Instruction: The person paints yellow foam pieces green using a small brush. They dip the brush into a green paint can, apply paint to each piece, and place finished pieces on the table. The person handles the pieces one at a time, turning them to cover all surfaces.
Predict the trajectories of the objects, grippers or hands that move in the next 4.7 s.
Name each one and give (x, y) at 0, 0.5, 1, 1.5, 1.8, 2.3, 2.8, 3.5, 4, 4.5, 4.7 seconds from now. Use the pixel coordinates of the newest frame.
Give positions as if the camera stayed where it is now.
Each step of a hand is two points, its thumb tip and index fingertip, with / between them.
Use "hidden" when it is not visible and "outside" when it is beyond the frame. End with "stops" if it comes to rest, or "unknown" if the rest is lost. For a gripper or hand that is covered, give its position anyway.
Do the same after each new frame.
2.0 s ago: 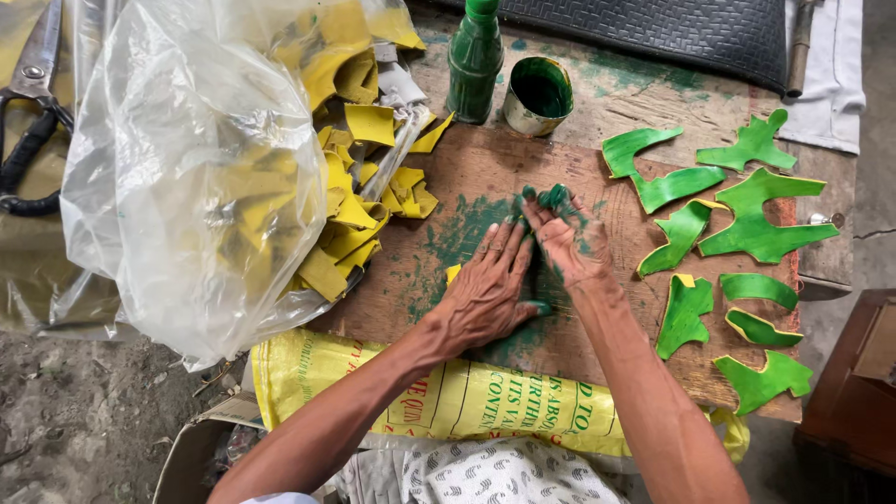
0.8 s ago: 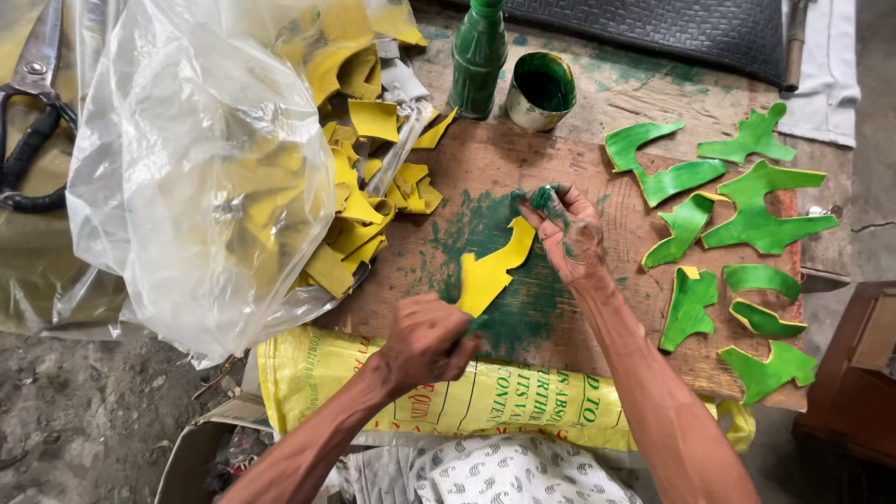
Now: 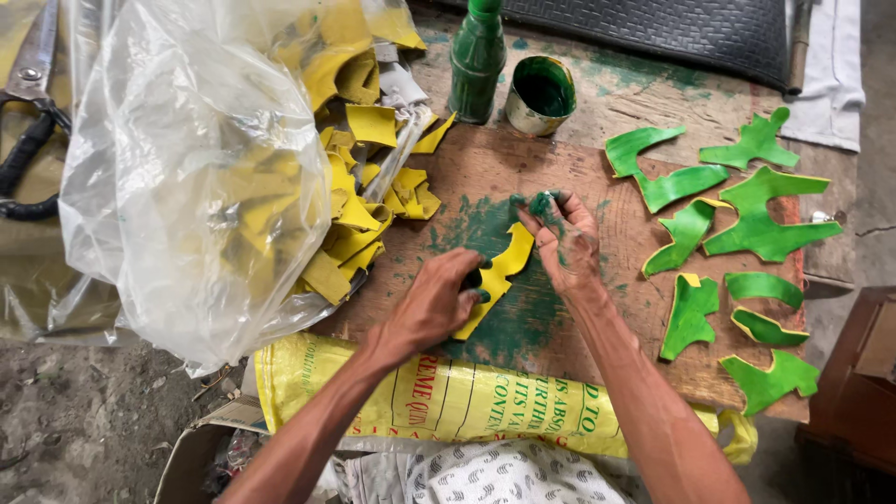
long notched foam piece: (500, 273) (501, 270) (502, 264) (503, 266) (507, 300) (513, 323) (490, 278) (499, 261) (510, 257) stops
small paint-soaked sponge brush: (543, 203) (540, 210) (543, 205) (540, 214) (514, 210) (527, 229) (496, 199) (596, 161) (548, 103) (541, 154) (538, 174)
left hand: (479, 291)/(484, 266) (517, 347)/(515, 279) (484, 301)/(495, 287) (481, 287)/(474, 245) (513, 303)/(513, 292) (522, 321)/(511, 295) (482, 295)/(478, 274) (512, 280)/(534, 242) (498, 305)/(511, 276) stops
right hand: (555, 210)/(553, 198) (551, 213)/(553, 204) (553, 209)/(554, 198) (543, 212)/(542, 207) (517, 209)/(519, 210) (528, 230)/(532, 231) (504, 195)/(509, 194) (601, 160)/(608, 159) (551, 109)/(558, 99) (554, 112)/(545, 100) (551, 110)/(546, 95)

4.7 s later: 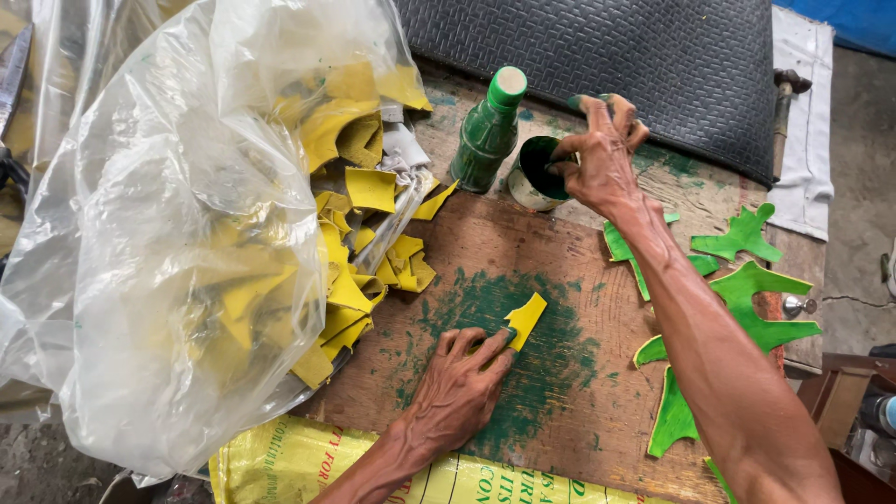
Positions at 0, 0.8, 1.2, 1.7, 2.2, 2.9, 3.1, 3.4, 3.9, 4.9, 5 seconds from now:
long notched foam piece: (508, 335) (504, 342) (497, 348) (500, 341) (499, 342) (500, 341) (498, 344) (495, 347) (491, 351) (483, 352) (483, 353)
small paint-soaked sponge brush: (543, 245) (525, 335) (522, 329) (538, 286) (526, 300) (512, 322) (518, 331) (521, 321) (499, 326) (486, 351) (486, 354)
left hand: (496, 378)/(512, 351) (469, 385)/(481, 350) (474, 400)/(476, 358) (476, 405)/(484, 359) (478, 404)/(487, 358) (478, 404)/(485, 358) (478, 403)/(477, 355) (477, 402)/(469, 356) (472, 412)/(465, 371) (423, 384)/(452, 348) (425, 367)/(449, 348)
right hand: (557, 174)/(552, 158) (528, 336)/(534, 325) (517, 332)/(529, 327) (540, 292)/(552, 289) (528, 295)/(541, 298) (511, 319)/(528, 319) (514, 334)/(529, 337) (515, 327)/(531, 329) (497, 338)/(511, 336) (487, 359)/(500, 353) (488, 360)/(499, 352)

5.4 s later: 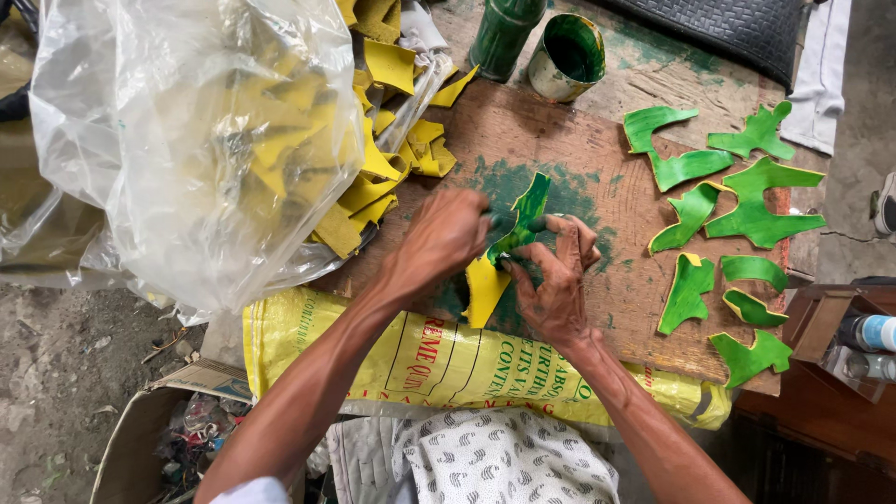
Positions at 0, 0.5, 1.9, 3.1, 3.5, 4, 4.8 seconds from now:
long notched foam piece: (504, 248) (507, 250) (496, 241) (501, 235) stops
small paint-soaked sponge brush: (504, 259) (505, 281) (497, 261) (467, 278) (483, 280) (467, 252) (481, 311)
left hand: (485, 222)/(477, 237) (498, 195)/(507, 181) (493, 189)/(496, 178) (488, 190)/(496, 178) (494, 185)/(500, 174) (495, 184)/(502, 176) (488, 177)/(493, 182)
right hand: (508, 269)/(518, 256) (505, 272)/(520, 269) (487, 263)/(499, 263) (472, 281)/(475, 269) (490, 282)/(495, 272) (470, 259)/(481, 246) (490, 314)/(489, 302)

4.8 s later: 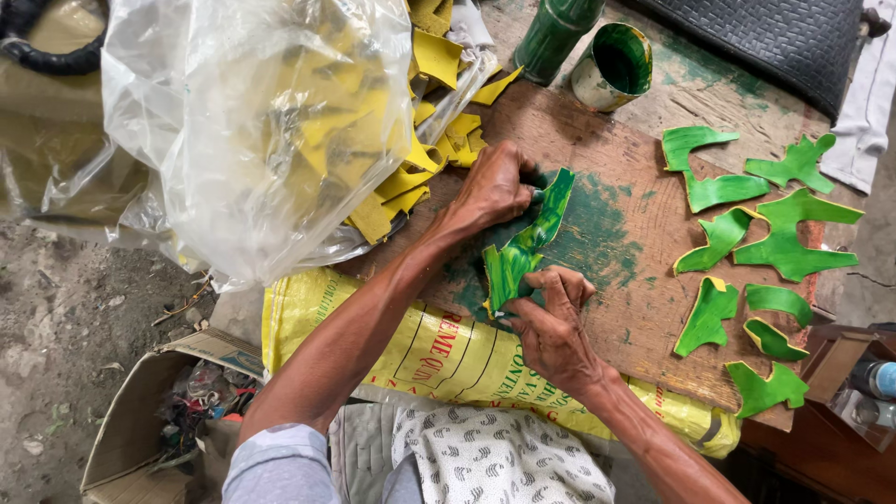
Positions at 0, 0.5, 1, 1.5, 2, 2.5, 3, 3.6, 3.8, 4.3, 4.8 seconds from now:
small paint-soaked sponge brush: (500, 316) (497, 314) (499, 304) (505, 290) (526, 262) (514, 257) (492, 281) (511, 304) (500, 314) (495, 312) (491, 305)
left hand: (520, 183)/(525, 189) (471, 312)/(476, 295) (472, 320)/(473, 304) stops
right hand: (508, 320)/(508, 308) (503, 322)/(507, 307) (504, 308)/(510, 297) (504, 298)/(514, 294) (513, 283)/(529, 286) (502, 271)/(518, 272) (492, 281)/(500, 272) (510, 297)/(524, 295) (505, 315)/(516, 305) (496, 305)/(511, 304) (494, 294)/(507, 295)

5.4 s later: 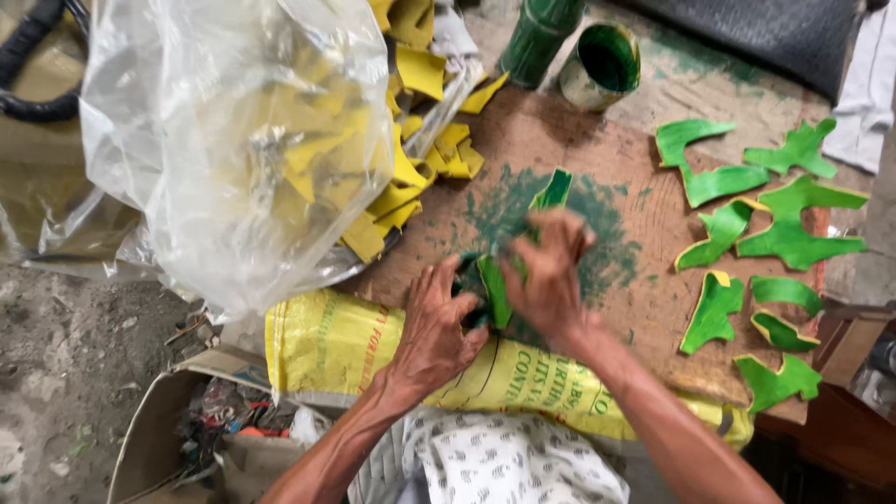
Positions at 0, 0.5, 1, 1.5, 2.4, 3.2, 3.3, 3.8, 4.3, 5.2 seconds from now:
small paint-soaked sponge brush: (501, 260) (497, 286) (514, 296) (537, 265) (598, 190) (550, 251) (538, 252) (580, 188) (573, 199) (573, 210)
left hand: (481, 331)/(478, 306) (482, 330)/(476, 310) (477, 330)/(472, 315) (478, 330)/(476, 309) (469, 325)/(475, 290) (487, 320)/(482, 282) stops
right hand: (491, 264)/(505, 261) (495, 282)/(509, 274) (513, 295)/(531, 292) (537, 268)/(552, 269) (601, 199)/(616, 199) (549, 261)/(562, 254) (537, 262)/(550, 253) (581, 194)/(599, 192) (569, 197)/(585, 200) (572, 213)/(588, 212)

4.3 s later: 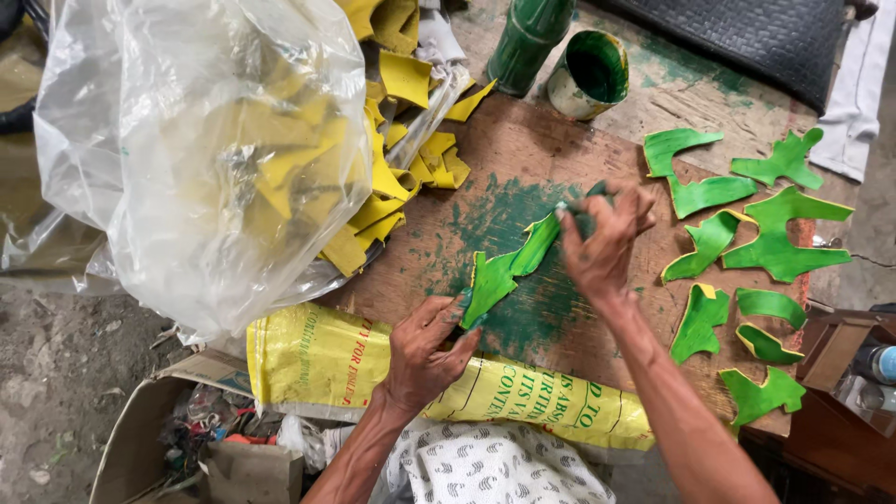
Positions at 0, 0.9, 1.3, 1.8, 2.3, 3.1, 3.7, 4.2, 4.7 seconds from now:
long notched foam piece: (510, 265) (512, 266) (513, 267) (515, 262) (519, 269) (516, 271) (527, 249) (524, 251) (522, 243)
small paint-soaked sponge brush: (561, 209) (561, 221) (578, 205) (516, 270) (595, 198) (538, 263) (567, 287) (518, 311) (516, 296)
right hand: (557, 207)/(573, 210) (560, 224)/(576, 224) (576, 208)/(596, 214) (524, 280)/(537, 275) (592, 198)/(609, 203) (547, 260)/(563, 264) (566, 295)/(583, 288) (521, 321)/(534, 312) (520, 295)/(537, 292)

